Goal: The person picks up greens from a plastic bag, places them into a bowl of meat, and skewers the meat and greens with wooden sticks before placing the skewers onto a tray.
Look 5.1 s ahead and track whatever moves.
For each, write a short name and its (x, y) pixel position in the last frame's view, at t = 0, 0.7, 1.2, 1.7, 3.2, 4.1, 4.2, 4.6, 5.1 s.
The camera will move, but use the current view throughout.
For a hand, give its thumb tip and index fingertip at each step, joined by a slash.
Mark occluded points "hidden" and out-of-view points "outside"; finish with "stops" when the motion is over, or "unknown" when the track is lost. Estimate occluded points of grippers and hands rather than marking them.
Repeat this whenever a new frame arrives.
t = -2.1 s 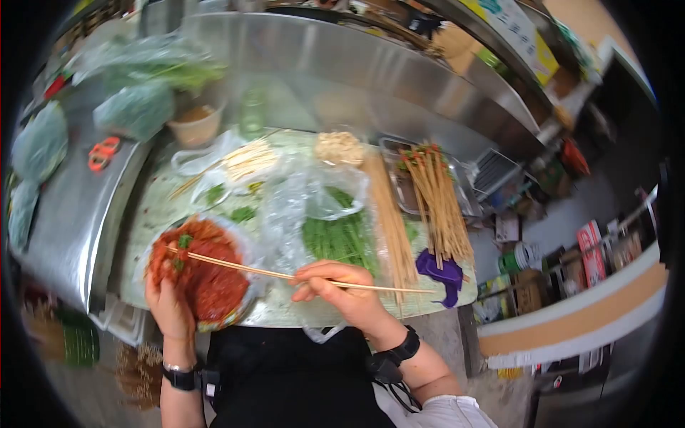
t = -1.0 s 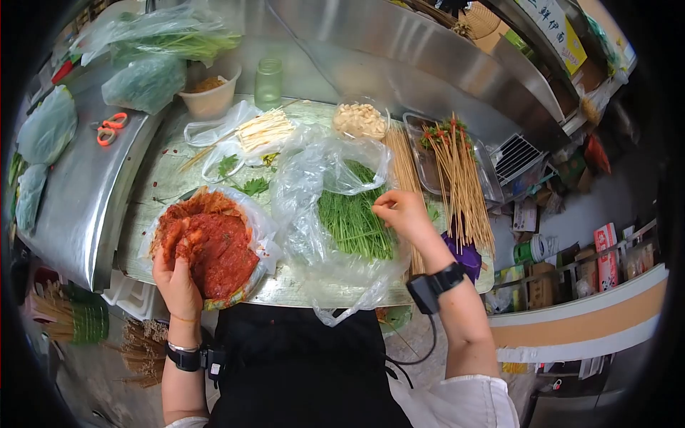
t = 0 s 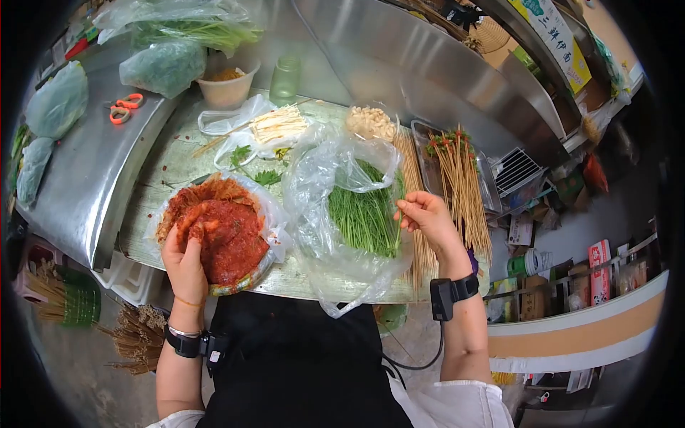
sprig of greens: (400, 209) (394, 241) (367, 223) (330, 230) (246, 247) (299, 242) (298, 243) (289, 246) (268, 242)
left hand: (196, 234)/(196, 212) (196, 233)/(198, 212) (203, 235)/(203, 214) (202, 237)/(203, 212) (226, 257)/(225, 229) (206, 233)/(200, 227) (198, 232)/(192, 231) (192, 231)/(202, 215) (198, 225)/(199, 219)
right hand: (402, 203)/(399, 205) (398, 243)/(397, 235) (370, 221)/(365, 226) (339, 219)/(327, 220) (259, 240)/(260, 232) (309, 242)/(310, 236) (309, 242)/(310, 237) (299, 244)/(301, 237) (285, 241)/(284, 232)

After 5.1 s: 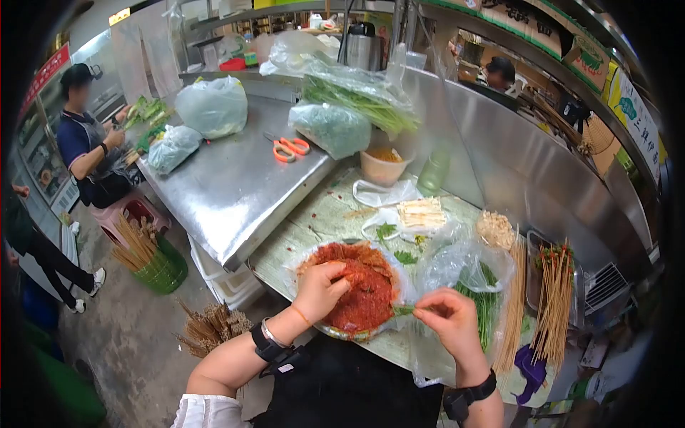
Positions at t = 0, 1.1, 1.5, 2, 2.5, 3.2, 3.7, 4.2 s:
sprig of greens: (406, 310) (374, 292) (372, 292) (367, 277) (368, 270) (380, 297) (377, 300) (376, 285)
slice of red marinated meat: (349, 275) (358, 294) (358, 294) (352, 283) (354, 276) (367, 297) (372, 302) (366, 291)
pair of wooden skewers: hidden hidden hidden (545, 294) (464, 315) (472, 307) (476, 311) (474, 327)
left hand: (350, 278)/(352, 274) (357, 298)/(368, 287) (359, 296)/(365, 287) (352, 286)/(360, 271) (352, 281)/(358, 268) (361, 305)/(374, 289) (365, 309)/(378, 291) (359, 296)/(368, 279)
right hand: (418, 314)/(420, 307) (516, 300)/(520, 297) (514, 309)/(515, 314) (546, 292)/(541, 294) (453, 317)/(450, 311) (486, 298)/(467, 297) (477, 296)/(457, 302) (475, 314)/(455, 313)

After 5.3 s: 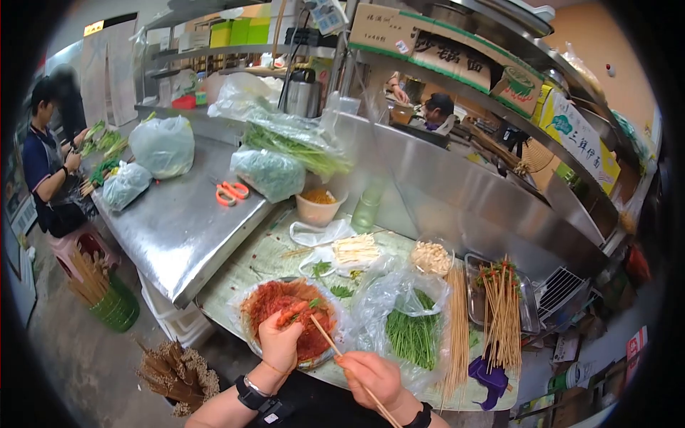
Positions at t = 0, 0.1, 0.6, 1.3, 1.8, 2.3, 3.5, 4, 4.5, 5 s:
sprig of greens: (310, 305) (310, 304) (297, 306) (300, 310) (297, 307) (292, 303) (504, 267) hidden hidden hidden
slice of red marinated meat: (303, 312) (301, 312) (288, 313) (290, 317) (289, 313) (286, 308) (505, 266) hidden hidden hidden
pair of wooden skewers: (359, 380) (350, 377) (341, 380) (342, 388) (341, 387) (331, 373) (505, 311) hidden hidden hidden
sprig of greens: hidden hidden hidden hidden hidden hidden hidden (443, 338) (432, 334) (426, 331)
left hand: (303, 324)/(304, 305) (300, 324)/(301, 304) (288, 323)/(288, 306) (291, 324)/(293, 308) (288, 322)/(289, 307) (286, 319)/(278, 297) (282, 321)/(277, 294) (283, 320)/(282, 295) (285, 323)/(286, 301) (282, 323)/(285, 302)
right hand: (346, 369)/(343, 360) (337, 369)/(335, 360) (319, 363)/(321, 342) (313, 353)/(313, 332) (323, 358)/(316, 347) (321, 367)/(316, 353) (509, 301)/(506, 295) (453, 320)/(450, 320) (431, 332)/(429, 334) (424, 330)/(431, 329)

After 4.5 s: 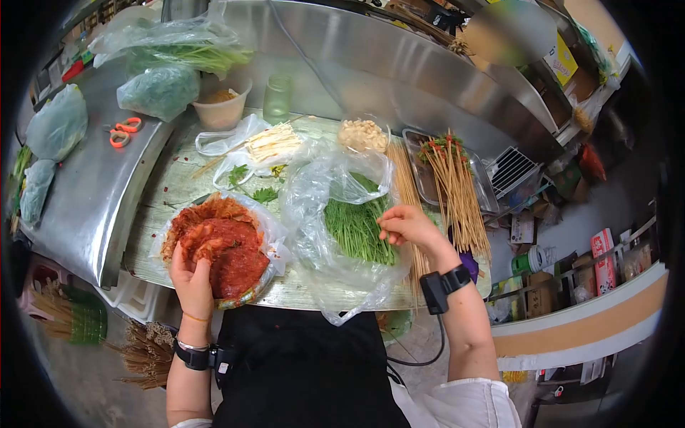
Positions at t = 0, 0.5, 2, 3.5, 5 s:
sprig of greens: (383, 225) (375, 221) (285, 270) (291, 249) (287, 259)
slice of red marinated meat: hidden hidden hidden (224, 242) (196, 236)
left hand: (204, 257)/(198, 229) (203, 258)/(198, 231) (270, 274)/(277, 257) (221, 250)/(221, 244) (205, 238)/(212, 227)
right hand: (382, 222)/(380, 224) (373, 220)/(381, 218) (302, 279)/(308, 271) (307, 249)/(307, 243) (299, 259)/(301, 251)

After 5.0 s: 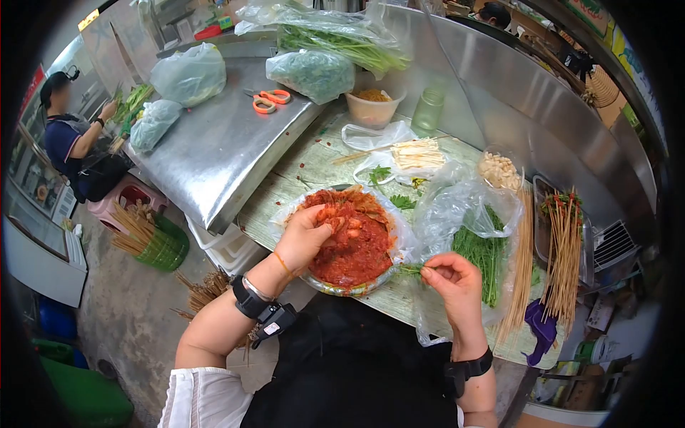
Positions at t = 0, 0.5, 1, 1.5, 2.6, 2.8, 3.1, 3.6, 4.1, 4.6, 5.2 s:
sprig of greens: (414, 270) (378, 267) (372, 251) (378, 240) (362, 210) (361, 216) (369, 237) (369, 244) (375, 244) (371, 246) (358, 225)
slice of red marinated meat: (334, 219) (351, 221) (368, 256) (363, 243) (349, 220) (349, 225) (355, 242) (361, 245) (359, 244) (354, 250) (353, 236)
pair of wooden skewers: hidden hidden hidden (528, 260) (463, 246) (454, 271) (465, 253) (467, 241) (476, 238) (474, 232) (465, 294)
left hand: (343, 224)/(353, 217) (355, 227)/(360, 229) (369, 259)/(379, 248) (360, 244)/(368, 237) (347, 225)/(347, 210) (346, 230)/(348, 213) (349, 249)/(358, 233) (354, 257)/(366, 234) (350, 245)/(365, 239) (351, 250)/(361, 239) (341, 239)/(349, 221)
right hand: (425, 273)/(429, 266) (402, 270)/(401, 261) (389, 252)/(392, 247) (523, 252)/(526, 250) (438, 253)/(430, 248) (409, 271)/(399, 271) (447, 241)/(430, 242) (448, 232)/(432, 238) (446, 227)/(429, 236) (443, 226)/(427, 239) (427, 266)/(411, 264)

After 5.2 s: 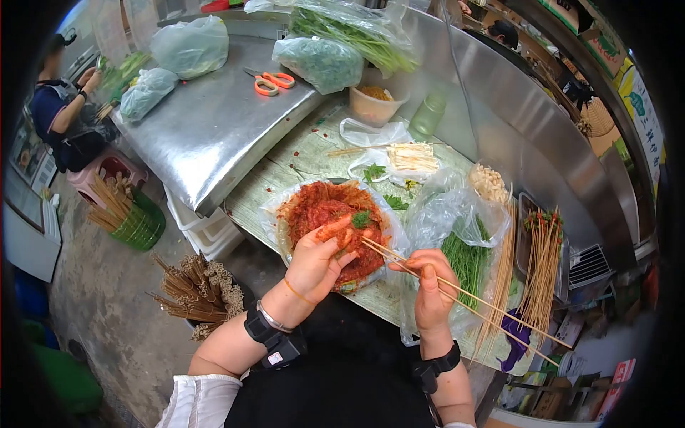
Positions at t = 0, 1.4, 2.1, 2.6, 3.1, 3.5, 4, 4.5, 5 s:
sprig of greens: (359, 221) (389, 206) (549, 221) hidden hidden hidden hidden hidden hidden
slice of red marinated meat: (352, 232) (386, 213) (551, 219) hidden hidden hidden hidden hidden hidden
pair of wooden skewers: (462, 297) (463, 290) (543, 267) hidden hidden hidden hidden hidden hidden
sprig of greens: hidden hidden hidden (474, 268) (503, 277) (498, 258) (436, 268) (385, 248) (382, 252)
left hand: (341, 234)/(350, 216) (323, 219)/(328, 197) (327, 222)/(330, 200) (332, 230)/(342, 208) (330, 227)/(339, 210) (335, 230)/(345, 212) (380, 251)/(385, 237) (376, 260)/(384, 249) (361, 259)/(370, 240)
right hand: (428, 269)/(411, 265) (469, 296)/(462, 287) (558, 264)/(554, 258) (475, 266)/(482, 264) (505, 273)/(505, 272) (502, 260)/(496, 252) (447, 263)/(449, 258) (394, 257)/(400, 252) (388, 258)/(388, 241)

